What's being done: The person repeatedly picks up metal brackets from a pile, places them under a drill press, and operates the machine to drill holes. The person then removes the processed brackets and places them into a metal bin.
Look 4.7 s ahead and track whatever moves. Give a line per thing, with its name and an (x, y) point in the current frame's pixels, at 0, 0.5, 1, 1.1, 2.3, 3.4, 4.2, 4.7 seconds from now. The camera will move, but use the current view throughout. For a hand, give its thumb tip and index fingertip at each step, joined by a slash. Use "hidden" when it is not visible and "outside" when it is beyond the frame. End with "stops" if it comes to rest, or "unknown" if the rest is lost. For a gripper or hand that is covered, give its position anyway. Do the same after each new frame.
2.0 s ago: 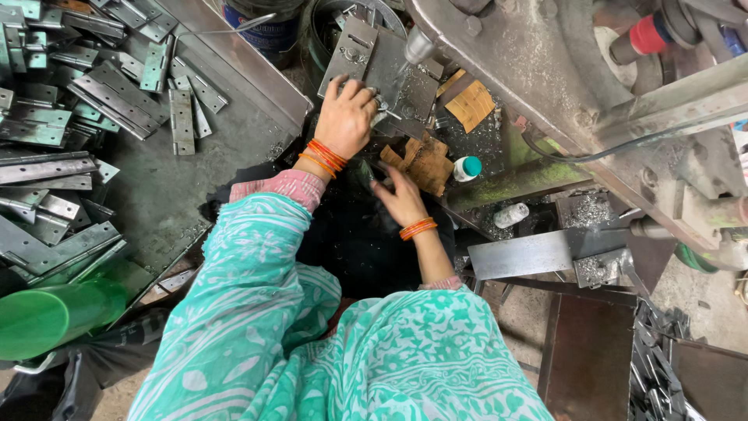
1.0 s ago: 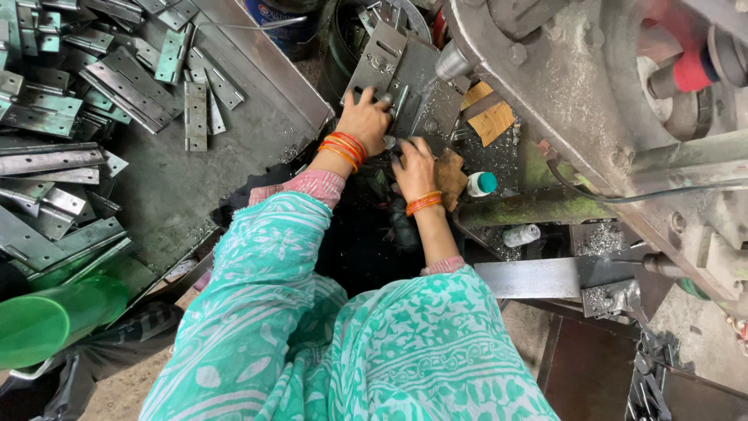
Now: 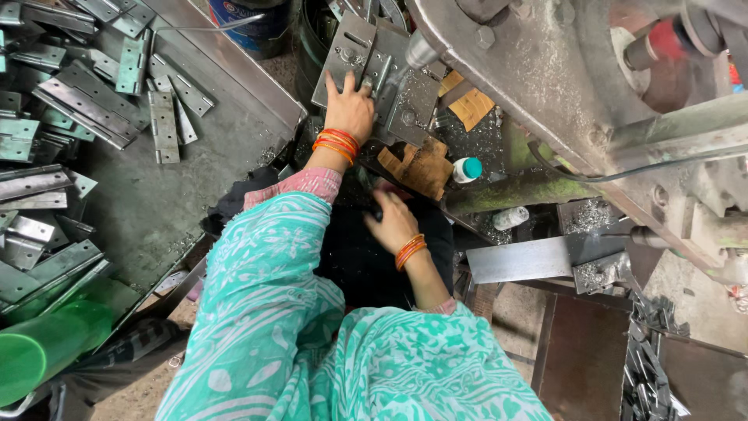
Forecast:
steel hinge bracket: (383, 82) (384, 75) (387, 67) (388, 67) (389, 55) (380, 51) (380, 51) hidden
steel hinge bracket: (164, 126) (164, 126) (164, 126) (164, 126) (164, 126) (174, 170) (337, 109) (371, 87)
black drill press lever handle: (372, 206) (365, 216) (358, 228) (356, 229) (349, 238) (352, 217) (362, 210) (367, 203)
left hand: (369, 107)/(365, 104) (369, 106)/(365, 103) (370, 107)/(369, 100) (370, 106)/(368, 100) (380, 104)/(374, 97) (186, 195)/(164, 182) (315, 101)/(299, 69) (364, 137)/(357, 115)
right hand: (367, 219)/(375, 195) (364, 226)/(370, 201) (354, 236)/(357, 214) (355, 236)/(359, 212) (345, 240)/(349, 223) (351, 219)/(353, 202) (356, 218)/(361, 196) (359, 210)/(365, 188)

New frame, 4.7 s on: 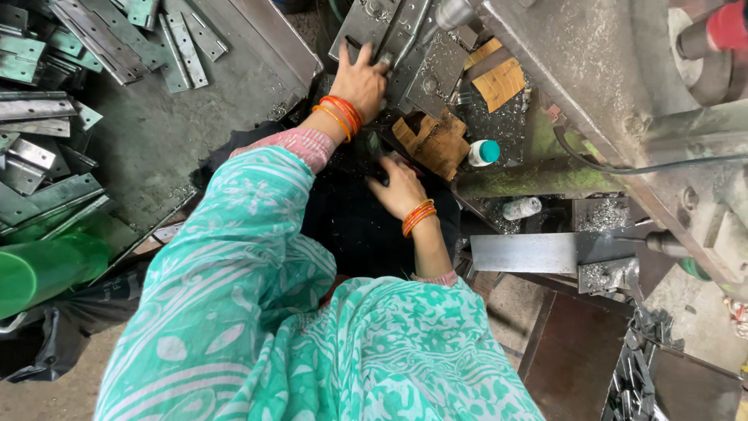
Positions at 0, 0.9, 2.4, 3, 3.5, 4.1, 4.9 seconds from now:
steel hinge bracket: (397, 47) (400, 29) (406, 13) (405, 21) (388, 69) (399, 98) (391, 71)
black drill press lever handle: (379, 172) (372, 173) (367, 178) (364, 187) (369, 175) (387, 195) (387, 195)
left hand: (384, 104)/(379, 81) (388, 70)/(386, 62) (395, 50)/(387, 48) (388, 67)/(385, 64) (365, 105)/(364, 99) (371, 75)/(375, 66) (370, 103)/(371, 84)
right hand: (369, 181)/(379, 159) (368, 182)/(375, 163) (363, 189)/(370, 169) (360, 196)/(367, 174) (364, 183)/(372, 163) (408, 138)/(425, 118) (381, 140)/(391, 111)

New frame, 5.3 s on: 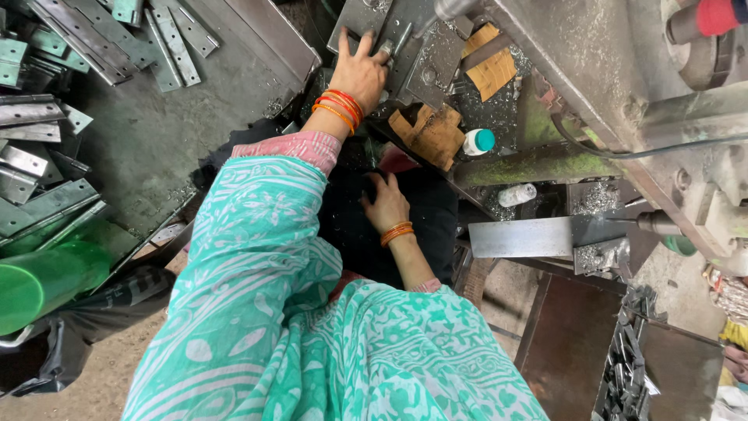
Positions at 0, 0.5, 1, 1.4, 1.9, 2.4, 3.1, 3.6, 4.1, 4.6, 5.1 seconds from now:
steel hinge bracket: (400, 47) (401, 42) (399, 35) (401, 22) (403, 13) (405, 11) (398, 1) (398, 1) (398, 1) (398, 1) hidden
steel hinge bracket: (171, 50) (171, 50) (171, 50) (171, 50) (171, 50) (171, 50) (171, 50) (160, 51) (178, 112) (253, 37) (392, 50)
black drill press lever handle: (368, 188) (363, 192) (379, 168) (357, 193) (356, 200) (372, 172) (360, 189) (367, 175) (362, 176) (367, 168) (368, 170)
left hand: (372, 89)/(378, 74) (373, 79)/(378, 70) (381, 68)/(378, 63) (383, 65)/(381, 56) (389, 53)/(386, 49) (393, 54)/(383, 49) (358, 45)/(353, 25) (189, 81)/(168, 69) (188, 155)/(176, 130) (238, 71)/(222, 39) (374, 94)/(371, 82)
right hand: (363, 197)/(370, 178) (361, 193)/(368, 174) (375, 179)/(382, 158) (353, 200)/(359, 182) (353, 202)/(358, 182) (368, 181)/(370, 163) (358, 195)/(360, 171) (358, 182)/(364, 163) (355, 180)/(360, 164) (358, 177)/(365, 157) (358, 181)/(365, 159)

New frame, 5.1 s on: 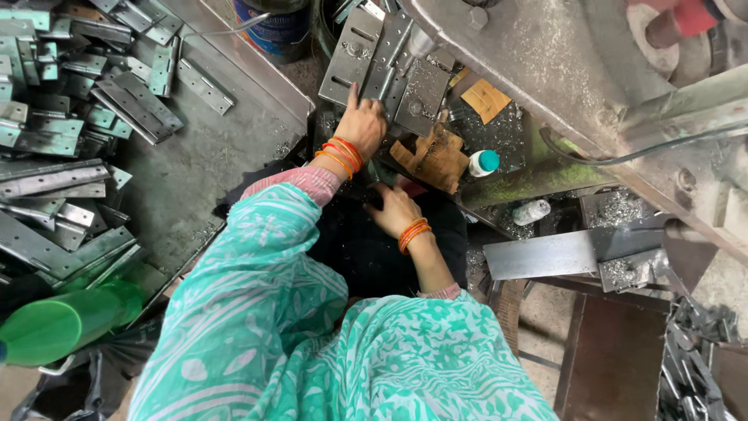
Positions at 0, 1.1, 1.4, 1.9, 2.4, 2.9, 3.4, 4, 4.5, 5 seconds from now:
steel hinge bracket: (389, 89) (395, 70) (392, 58) (390, 58) (391, 52) (399, 37) (382, 96) (401, 118) (378, 89) (386, 80)
black drill press lever handle: (373, 198) (376, 202) (373, 213) (366, 224) (377, 200) (368, 218) (377, 195) (402, 211) (402, 211) (372, 214)
left hand: (375, 129)/(373, 119) (381, 97)/(376, 94) (381, 95)/(376, 91) (388, 92)/(381, 91) (386, 94)/(377, 91) (390, 77)/(384, 72) (372, 137)/(367, 129) (380, 101)/(368, 97) (372, 108)/(366, 87) (374, 123)/(376, 104)
right hand: (367, 209)/(373, 188) (375, 211)/(381, 191) (366, 226)/(369, 209) (363, 229)/(367, 209) (373, 211)/(379, 190) (365, 223)/(367, 206) (372, 205)/(377, 187) (414, 155)/(423, 139) (384, 140)/(384, 115) (370, 216)/(376, 196)

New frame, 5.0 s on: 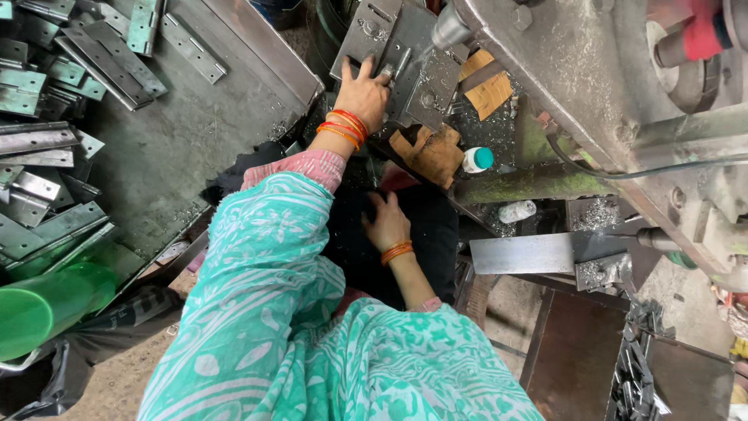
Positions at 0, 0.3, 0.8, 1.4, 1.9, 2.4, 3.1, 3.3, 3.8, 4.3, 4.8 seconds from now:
steel hinge bracket: (399, 70) (403, 71) (398, 58) (400, 47) (406, 41) (411, 20) (394, 29) stops
steel hinge bracket: (104, 68) (104, 68) (104, 68) (104, 68) (104, 68) (104, 68) (101, 105) (92, 108) (196, 164) (220, 165) (220, 148)
black drill press lever handle: (367, 207) (365, 209) (382, 187) (376, 195) (360, 211) (361, 215) (368, 200) (370, 197) (367, 196) stops
left hand: (377, 112)/(380, 93) (379, 109)/(380, 91) (382, 89)/(378, 82) (385, 83)/(383, 77) (389, 87)/(385, 77) (394, 70)/(385, 66) (147, 102)/(105, 97) (120, 105)/(72, 97) (194, 185)/(188, 160) (199, 168)/(181, 146) (211, 149)/(183, 122)
right hand: (365, 210)/(373, 189) (360, 212)/(365, 194) (377, 198)/(383, 177) (371, 205)/(376, 182) (353, 218)/(358, 199) (355, 221)/(361, 197) (357, 207)/(359, 187) stops

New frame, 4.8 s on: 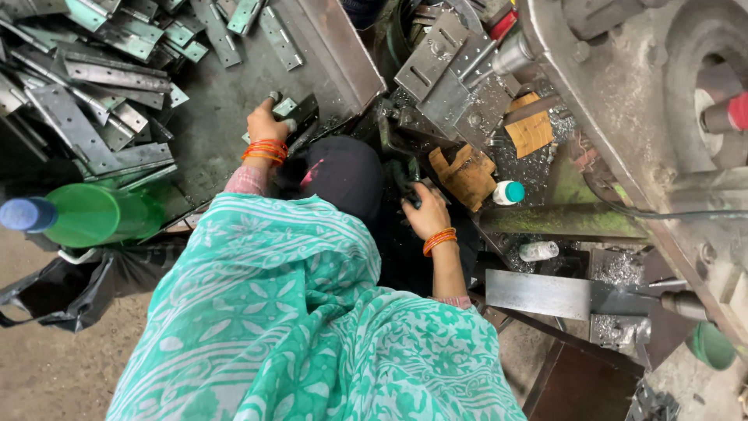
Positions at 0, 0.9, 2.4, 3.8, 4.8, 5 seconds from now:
steel hinge bracket: (302, 119) (470, 97) (469, 84) (474, 70) (482, 54) (486, 52)
black drill press lever handle: (411, 195) (413, 194) (407, 202) (411, 189) (389, 210) (389, 210)
left hand: (290, 121)/(275, 92) (432, 130)/(433, 126) (430, 131)/(450, 123) (447, 101)/(445, 98) (458, 91)/(451, 86) (457, 90)/(451, 84)
right hand: (403, 200)/(412, 182) (406, 201)/(419, 181) (400, 208)/(412, 192) (407, 195)/(420, 178) (385, 215)/(393, 199) (381, 216)/(389, 200)

